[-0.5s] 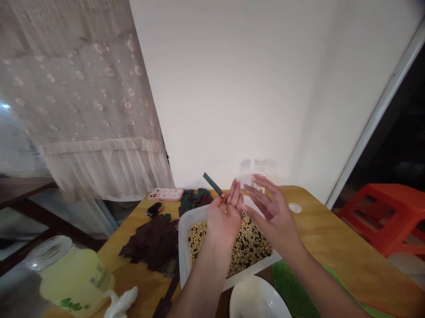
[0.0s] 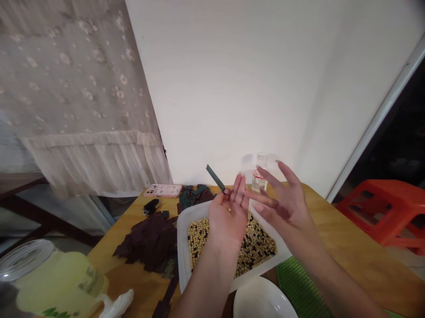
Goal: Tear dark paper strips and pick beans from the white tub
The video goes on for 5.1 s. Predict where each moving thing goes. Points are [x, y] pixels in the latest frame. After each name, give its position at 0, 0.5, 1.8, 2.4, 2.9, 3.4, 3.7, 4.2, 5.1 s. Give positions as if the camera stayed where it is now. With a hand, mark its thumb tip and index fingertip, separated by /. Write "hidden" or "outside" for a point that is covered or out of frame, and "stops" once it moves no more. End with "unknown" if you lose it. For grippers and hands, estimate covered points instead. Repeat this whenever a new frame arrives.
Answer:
dark brown and green paper strip: [217, 180] [216, 180] [264, 197] [278, 191] [263, 263] [262, 296] [266, 298] [262, 289] [266, 281]
left hand: [226, 191]/[223, 191] [225, 191]/[224, 193] [245, 177]/[251, 191] [275, 197]/[267, 180] [262, 253]/[278, 260] [262, 273]/[279, 279] [264, 278]/[281, 286] [262, 274]/[275, 276] [262, 273]/[270, 267]
right hand: [260, 199]/[273, 165] [240, 216]/[247, 180] [278, 201]/[285, 186] [298, 187]/[306, 180] [274, 252]/[276, 248] [270, 269]/[266, 250] [275, 275]/[278, 242] [271, 273]/[279, 230] [276, 278]/[284, 249]

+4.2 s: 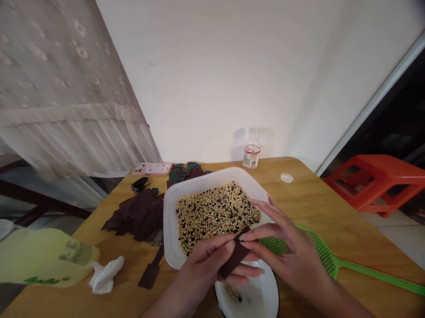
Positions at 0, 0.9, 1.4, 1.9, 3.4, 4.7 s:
dark brown and green paper strip: [236, 254] [240, 247] [239, 245] [236, 245] [240, 255] [235, 253]
left hand: [237, 241]/[251, 242] [237, 241]/[246, 234] [235, 242]/[243, 232] [236, 239]/[244, 230] [239, 243]/[251, 242] [240, 244]/[253, 243]
right hand: [248, 239]/[257, 201] [251, 244]/[259, 218] [249, 240]/[253, 237] [248, 239]/[249, 241] [249, 236]/[248, 239] [248, 237]/[250, 235]

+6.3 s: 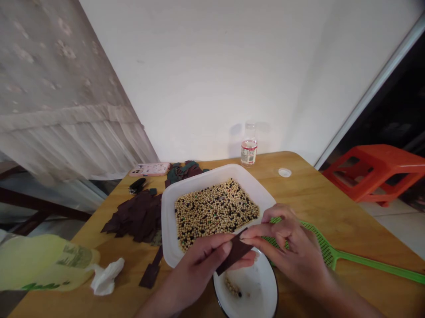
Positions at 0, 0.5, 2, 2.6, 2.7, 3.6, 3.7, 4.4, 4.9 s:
dark brown and green paper strip: [234, 253] [233, 250] [236, 261] [235, 253] [236, 249] [229, 256] [230, 258] [218, 192] [218, 184]
left hand: [229, 242]/[243, 238] [231, 240]/[247, 236] [236, 247]/[255, 247] [239, 241]/[255, 242] [238, 237]/[255, 241] [231, 249]/[247, 244] [232, 250]/[248, 243] [224, 186]/[238, 186] [220, 179]/[230, 180]
right hand: [250, 230]/[272, 248] [251, 230]/[277, 249] [247, 233]/[271, 256] [251, 230]/[274, 253] [251, 230]/[272, 251] [245, 242]/[247, 246] [244, 244]/[246, 249] [237, 182]/[273, 196] [235, 178]/[264, 190]

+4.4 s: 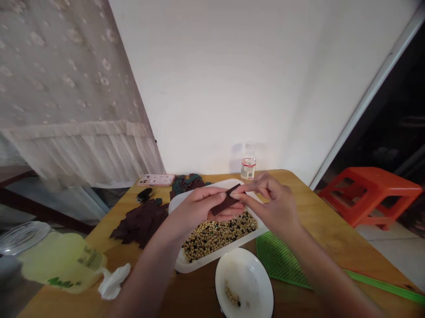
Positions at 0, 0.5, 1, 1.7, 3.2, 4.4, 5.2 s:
left hand: [231, 196]/[242, 197] [227, 190]/[235, 192] [228, 190]/[234, 190] [235, 193]/[243, 193] [231, 192]/[241, 189] [232, 194]/[241, 194] [235, 197]/[246, 197]
right hand: [241, 194]/[269, 205] [239, 191]/[262, 201] [240, 192]/[266, 205] [241, 190]/[266, 204] [247, 188]/[278, 200] [250, 185]/[280, 198] [243, 187]/[273, 201]

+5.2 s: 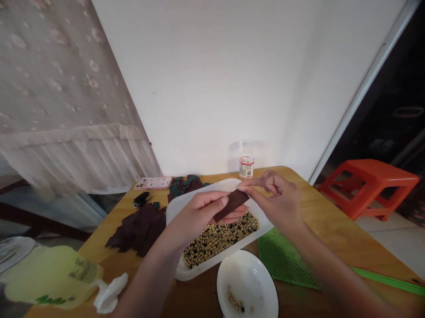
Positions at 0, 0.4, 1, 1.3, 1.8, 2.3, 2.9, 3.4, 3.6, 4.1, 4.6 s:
dark brown and green paper strip: [231, 204] [225, 204] [225, 196] [226, 196] [228, 196] [229, 196] [231, 199] [230, 195] [231, 194] [233, 197] [235, 199]
left hand: [232, 199]/[244, 198] [229, 197]/[241, 195] [226, 191]/[236, 187] [227, 192]/[237, 188] [229, 191]/[238, 187] [234, 200]/[242, 187] [235, 202]/[245, 192] [233, 198]/[240, 188] [233, 198]/[241, 188] [238, 200]/[248, 190] [240, 203]/[252, 201]
right hand: [241, 188]/[272, 201] [240, 190]/[273, 205] [242, 190]/[275, 211] [242, 191]/[276, 210] [241, 190]/[274, 209] [243, 187]/[272, 206] [241, 190]/[271, 210] stops

